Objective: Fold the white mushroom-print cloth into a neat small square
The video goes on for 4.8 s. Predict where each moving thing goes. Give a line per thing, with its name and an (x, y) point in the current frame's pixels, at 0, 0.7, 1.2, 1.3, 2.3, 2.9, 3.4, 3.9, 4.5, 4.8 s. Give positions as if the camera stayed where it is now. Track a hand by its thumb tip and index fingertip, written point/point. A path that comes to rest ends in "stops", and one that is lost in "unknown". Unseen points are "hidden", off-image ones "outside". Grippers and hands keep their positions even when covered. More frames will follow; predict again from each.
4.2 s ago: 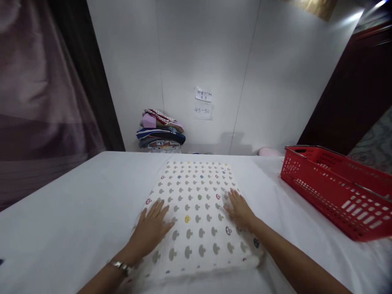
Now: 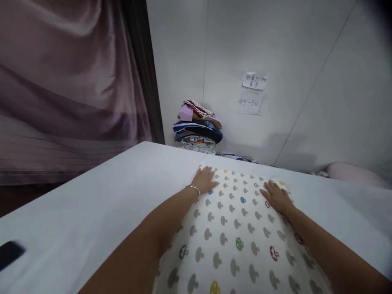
left hand: (218, 182)/(214, 173) (209, 196)/(206, 181) (194, 238)/(193, 212) (190, 271)/(193, 234) outside outside outside outside outside outside
right hand: (264, 191)/(264, 184) (271, 214)/(272, 201) (294, 264)/(294, 240) outside/(305, 262) outside outside outside outside outside outside

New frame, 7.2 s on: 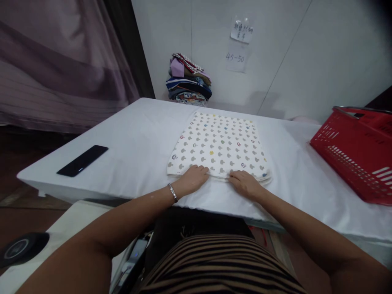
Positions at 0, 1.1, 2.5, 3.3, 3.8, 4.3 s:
left hand: (207, 177)/(205, 180) (204, 178)/(205, 180) (201, 181)/(208, 183) (205, 185)/(207, 185) (203, 185)/(203, 187) (178, 179)/(180, 179)
right hand: (232, 180)/(228, 181) (232, 184)/(227, 182) (261, 191)/(258, 175) (224, 188)/(217, 174) (208, 177)/(200, 167) (201, 180)/(194, 169)

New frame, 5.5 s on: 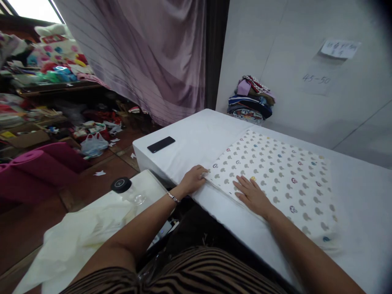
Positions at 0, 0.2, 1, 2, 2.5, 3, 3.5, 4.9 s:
white mushroom-print cloth: (276, 174) (275, 175) (264, 171) stops
left hand: (202, 179)/(209, 173) (207, 181)/(212, 179) (235, 185)/(237, 172) (240, 173)/(238, 162) (248, 149)/(244, 142) (256, 137)/(250, 132) (255, 143)/(253, 137) (258, 155)/(256, 148)

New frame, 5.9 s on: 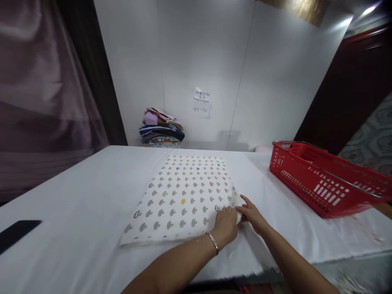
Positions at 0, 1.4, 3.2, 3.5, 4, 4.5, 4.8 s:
white mushroom-print cloth: (191, 191) (187, 190) (176, 197) (175, 196) (176, 193) stops
left hand: (235, 225)/(236, 215) (208, 206)/(211, 200) (131, 219)/(134, 220) (131, 219)/(133, 222) (131, 214)/(132, 222) stops
right hand: (236, 206)/(240, 195) (216, 157)/(221, 151) (167, 165)/(166, 161) (174, 170)/(172, 167) (189, 167)/(194, 163) (194, 162)/(198, 158) (194, 160)/(199, 157)

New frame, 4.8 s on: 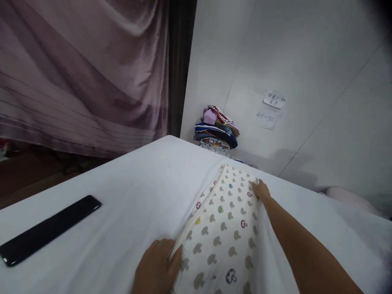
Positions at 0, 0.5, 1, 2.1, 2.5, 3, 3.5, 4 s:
white mushroom-print cloth: (225, 222) (225, 220) (224, 222) (222, 230) (222, 227) (225, 230) (227, 238) (228, 247)
left hand: (180, 247)/(178, 256) (179, 246)/(177, 254) (177, 248)/(177, 246) (180, 250)/(180, 242) (177, 252)/(178, 244) (176, 250)/(176, 244) (178, 250)/(175, 238) (176, 250)/(170, 236)
right hand: (253, 183)/(258, 179) (250, 179)/(251, 173) (221, 176)/(222, 171) (218, 188)/(215, 189) (215, 187)/(209, 183) (211, 227)/(210, 212) (254, 273)/(258, 244) outside

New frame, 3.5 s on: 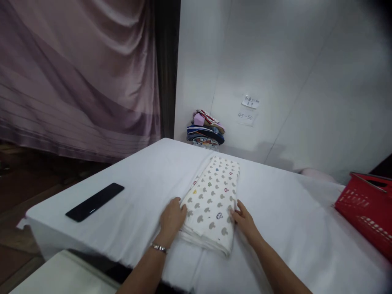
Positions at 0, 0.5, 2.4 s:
white mushroom-print cloth: (214, 196) (214, 198) (229, 192)
left hand: (183, 205)/(180, 201) (181, 205)/(177, 200) (209, 231)/(216, 225)
right hand: (231, 210)/(235, 199) (220, 238)/(217, 232) unknown

